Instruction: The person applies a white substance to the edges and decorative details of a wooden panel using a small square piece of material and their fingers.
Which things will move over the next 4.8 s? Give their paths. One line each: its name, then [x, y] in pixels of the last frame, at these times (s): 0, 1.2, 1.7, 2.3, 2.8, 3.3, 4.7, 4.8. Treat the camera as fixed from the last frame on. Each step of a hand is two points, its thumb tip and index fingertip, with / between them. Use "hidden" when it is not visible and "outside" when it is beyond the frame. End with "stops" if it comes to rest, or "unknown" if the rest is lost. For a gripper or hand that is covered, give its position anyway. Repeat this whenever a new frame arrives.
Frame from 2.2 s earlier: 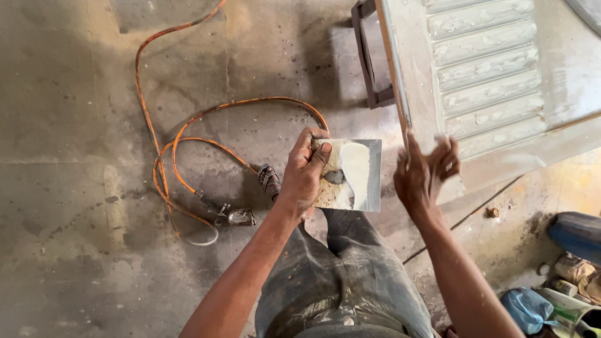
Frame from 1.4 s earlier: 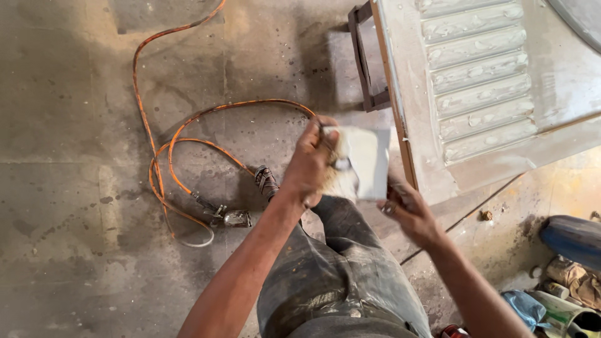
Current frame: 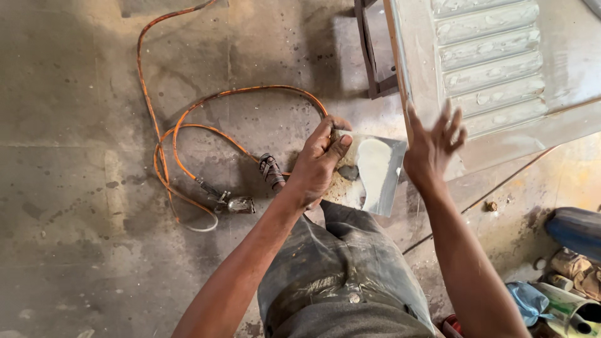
square metal putty scraper: [363, 173] [358, 167] [338, 144] [330, 161] [354, 168] [377, 159] [333, 138] [334, 145]
left hand: [351, 135]/[353, 133] [358, 120]/[365, 127] [321, 108]/[324, 115] [311, 127]/[318, 130] [335, 131]/[343, 134] [359, 121]/[365, 124] [311, 107]/[315, 113] [310, 116]/[314, 120]
right hand: [428, 149]/[410, 106] [405, 195]/[390, 161] [421, 113]/[410, 95] [431, 153]/[418, 122] [438, 178]/[425, 141] [407, 204]/[424, 145] [427, 156]/[418, 136] [430, 155]/[417, 136]

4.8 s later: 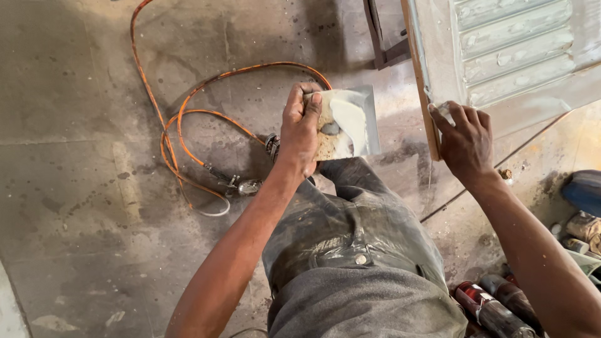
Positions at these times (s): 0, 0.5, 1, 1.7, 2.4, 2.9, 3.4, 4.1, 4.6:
square metal putty scraper: [344, 123] [348, 137] [345, 147] [359, 142] [383, 149] [385, 159] [391, 168] [373, 172] [385, 173]
left hand: [317, 94]/[322, 97] [326, 106]/[330, 108] [327, 114]/[331, 117] [344, 106]/[345, 108] [370, 111]/[371, 114] [374, 121]/[373, 125] [383, 129]/[384, 133] [368, 134]/[369, 138] [381, 135]/[380, 136]
right hand: [444, 127]/[430, 108] [439, 123]/[428, 94] [446, 85]/[436, 85] [407, 86]/[419, 58] [426, 162]/[435, 142] [434, 194]/[443, 172] [432, 172]/[441, 149] [454, 173]/[458, 160] [426, 167]/[433, 149]

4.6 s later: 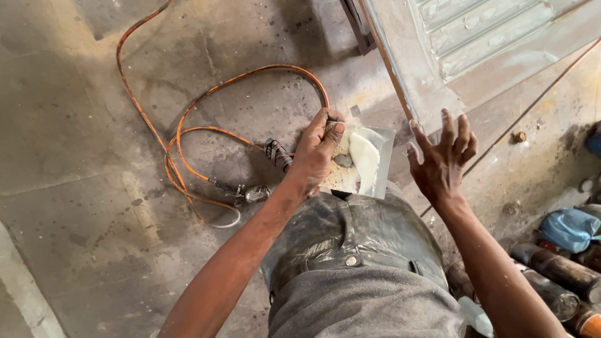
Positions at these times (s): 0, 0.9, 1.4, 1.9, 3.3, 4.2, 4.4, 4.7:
square metal putty scraper: [356, 161] [374, 167] [371, 159] [362, 134] [302, 98] [420, 135] [430, 111] [495, 113]
left hand: [344, 124]/[345, 125] [367, 130]/[366, 135] [359, 122]/[360, 127] [346, 94]/[350, 96] [265, 64]/[273, 69] [411, 94]/[411, 98] [403, 77]/[406, 75] [475, 81]/[470, 80]
right hand: [411, 146]/[413, 126] [411, 147]/[414, 125] [402, 175]/[417, 126] [407, 146]/[407, 114] [383, 28]/[375, 2] [447, 173]/[444, 127] [472, 150]/[453, 114] [517, 103]/[503, 60]

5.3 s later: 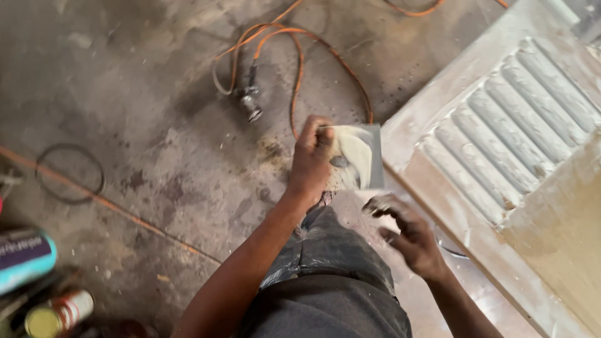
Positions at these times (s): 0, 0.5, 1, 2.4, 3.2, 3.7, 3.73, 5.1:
square metal putty scraper: [349, 158] [322, 253] [385, 266] [404, 249] [408, 241] [399, 239] [398, 236] [416, 252]
left hand: [333, 129]/[335, 133] [304, 224]/[306, 224] [360, 225]/[370, 232] [368, 223]/[375, 225] [376, 232]/[380, 233] [364, 222]/[368, 224] [360, 221]/[365, 223] [384, 227]/[388, 230]
right hand: [376, 232]/[366, 216] [368, 269]/[354, 251] [429, 235]/[379, 225] [458, 260]/[441, 218] [413, 285]/[395, 254] [464, 283]/[424, 259] [470, 281]/[425, 260] [429, 261]/[438, 222]

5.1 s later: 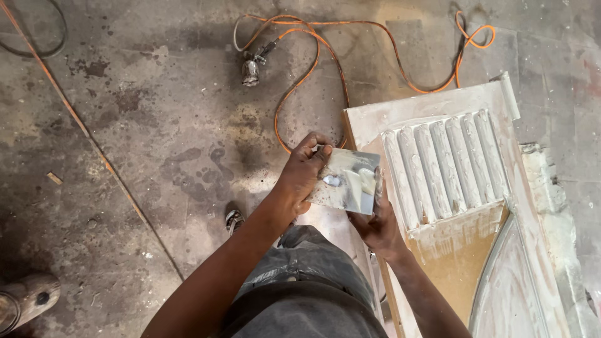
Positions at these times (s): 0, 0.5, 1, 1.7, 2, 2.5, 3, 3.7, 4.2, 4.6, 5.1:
square metal putty scraper: [346, 180] [348, 188] [350, 179] [345, 176] [361, 195] [352, 171] [351, 196] [326, 183] [313, 218] [286, 225] [286, 224]
left hand: [331, 145]/[333, 150] [341, 152]/[343, 153] [337, 142]/[342, 144] [333, 139]/[336, 142] [352, 160]/[354, 161] [335, 140]/[338, 139] [349, 164]/[351, 161] [310, 154]/[312, 155] [299, 187]/[299, 187] [268, 198]/[267, 197] [266, 196]/[265, 196]
right hand: [348, 209]/[373, 168] [368, 215]/[383, 173] [381, 224]/[367, 183] [364, 221]/[360, 182] [355, 194]/[397, 162] [364, 197]/[365, 204] [368, 214]/[379, 178] [374, 218]/[374, 198] [352, 141]/[345, 126] [355, 120]/[344, 111] [355, 149]/[354, 132]

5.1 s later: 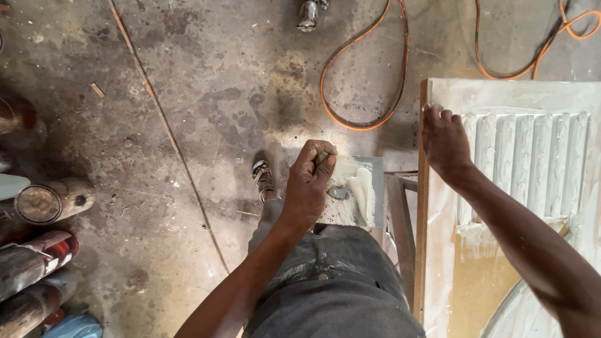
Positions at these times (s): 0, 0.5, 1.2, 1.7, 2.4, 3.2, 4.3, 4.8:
square metal putty scraper: [350, 192] [345, 190] [349, 202] [353, 202] [353, 202] [371, 204] [381, 197] [401, 190]
left hand: [334, 158]/[334, 157] [330, 157]/[330, 156] [336, 168]/[336, 167] [341, 168]/[340, 167] [339, 167]/[339, 166] [357, 170]/[357, 169] [367, 162]/[366, 161] [395, 151]/[399, 137]
right hand: [427, 126]/[431, 105] [438, 126]/[433, 100] [458, 112]/[433, 74] [458, 119]/[424, 91] [459, 112]/[425, 93] [467, 143]/[423, 125] [467, 151]/[423, 135] [415, 203]/[409, 162]

